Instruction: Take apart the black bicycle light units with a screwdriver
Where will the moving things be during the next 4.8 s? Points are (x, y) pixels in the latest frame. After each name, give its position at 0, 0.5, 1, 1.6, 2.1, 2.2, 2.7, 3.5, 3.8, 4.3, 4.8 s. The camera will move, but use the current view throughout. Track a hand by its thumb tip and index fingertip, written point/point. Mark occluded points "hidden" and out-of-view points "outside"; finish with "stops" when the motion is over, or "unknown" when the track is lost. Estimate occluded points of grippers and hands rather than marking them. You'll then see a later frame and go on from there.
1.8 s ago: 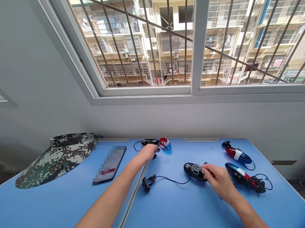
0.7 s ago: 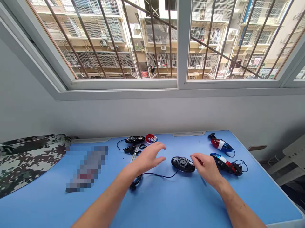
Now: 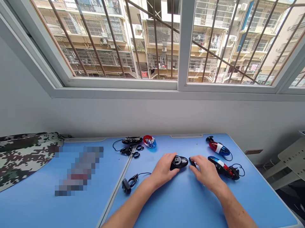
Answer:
black oval bicycle light with wired switch: (178, 163) (174, 160) (175, 164) (178, 168) (175, 164) (174, 164) (174, 166) (174, 166) (174, 166) stops
black-handled screwdriver: (193, 165) (193, 165) (193, 165) (203, 149) (193, 148) (191, 149) (190, 151) (188, 152) (187, 153) stops
left hand: (143, 169)/(146, 155) (145, 172)/(145, 152) (144, 172)/(147, 159) (145, 172)/(148, 161) (144, 174)/(148, 164) (144, 173)/(148, 163) (143, 174)/(148, 163) (144, 175)/(148, 162) (144, 175)/(148, 163) (143, 175)/(149, 164) (142, 175)/(148, 166)
right hand: (158, 165)/(156, 161) (163, 174)/(165, 169) (160, 166)/(159, 162) (164, 143)/(166, 134) (162, 151)/(164, 141) (161, 152)/(163, 141) (159, 152)/(160, 142) (157, 155)/(157, 146) (156, 156)/(156, 147) (156, 159)/(153, 150) (157, 158)/(154, 150)

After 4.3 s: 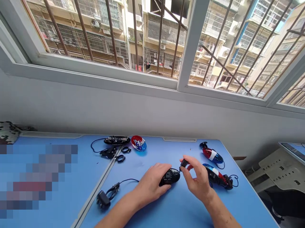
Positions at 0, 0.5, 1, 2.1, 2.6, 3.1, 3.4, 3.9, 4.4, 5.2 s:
right hand: (151, 167)/(150, 158) (152, 167)/(151, 158) (151, 168)/(149, 159) (151, 170)/(147, 161) (151, 163)/(151, 154) (150, 166)/(146, 159) (148, 165)/(148, 155) (149, 166)/(147, 152) (147, 165)/(149, 155) (148, 165)/(148, 154)

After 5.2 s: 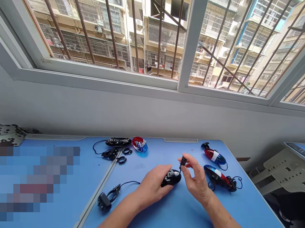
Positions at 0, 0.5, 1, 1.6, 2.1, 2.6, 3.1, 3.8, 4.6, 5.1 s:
black-handled screwdriver: (183, 163) (183, 165) (183, 165) (184, 164) (186, 164) (183, 165) (184, 163) (184, 165) (189, 160) (184, 165)
left hand: (135, 185)/(140, 174) (136, 185)/(142, 172) (136, 185)/(141, 176) (136, 185)/(142, 172) (136, 186)/(143, 172) (135, 185)/(142, 175) (136, 186)/(141, 174) (136, 186)/(141, 172) (126, 182)/(141, 165) (130, 175)/(135, 164)
right hand: (150, 166)/(150, 155) (150, 167)/(148, 156) (150, 168)/(148, 155) (151, 167)/(151, 156) (150, 165)/(152, 156) (150, 170)/(148, 157) (151, 167)/(151, 153) (150, 167)/(149, 155) (155, 161)/(158, 148) (149, 165)/(151, 152)

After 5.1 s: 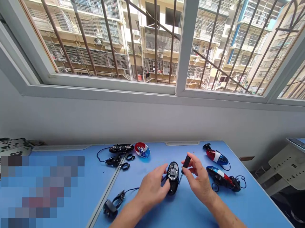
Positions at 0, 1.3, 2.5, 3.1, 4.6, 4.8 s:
left hand: (134, 178)/(138, 168) (138, 193)/(145, 177) stops
right hand: (152, 168)/(153, 154) (157, 165)/(157, 154) (154, 169)/(151, 158) (153, 169)/(151, 160) stops

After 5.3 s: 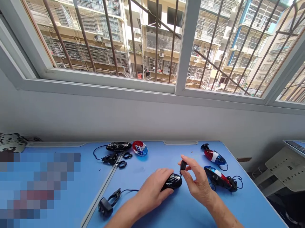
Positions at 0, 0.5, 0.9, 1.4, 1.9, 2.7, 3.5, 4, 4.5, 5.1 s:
black-handled screwdriver: (183, 167) (183, 165) (182, 168) (185, 165) (185, 166) (184, 166) (183, 166) (183, 165) (187, 162) (187, 162)
right hand: (151, 170)/(148, 158) (150, 168)/(148, 158) (151, 170)/(146, 159) (151, 168)/(150, 157) (150, 169)/(150, 160) (152, 168)/(150, 159) (151, 170)/(149, 159) (151, 169)/(149, 156) (154, 165)/(157, 150) (154, 165)/(157, 151)

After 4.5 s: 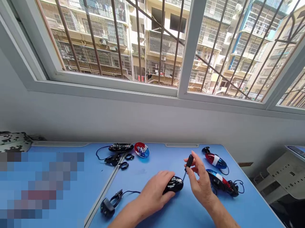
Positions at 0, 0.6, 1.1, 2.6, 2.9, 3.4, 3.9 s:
black oval bicycle light with wired switch: (173, 185) (173, 185) (173, 184) (172, 190) (172, 191) (171, 185) (172, 185)
left hand: (137, 193)/(144, 179) (135, 193)/(142, 181) (136, 193)/(144, 177) (136, 199)/(146, 178) (135, 201)/(146, 182) (136, 195)/(145, 180) (134, 192)/(143, 176)
right hand: (156, 167)/(158, 152) (155, 167)/(159, 153) (155, 168)/(157, 154) (154, 171)/(157, 159) (155, 172)/(156, 160) (157, 167)/(159, 152) (158, 165)/(162, 151)

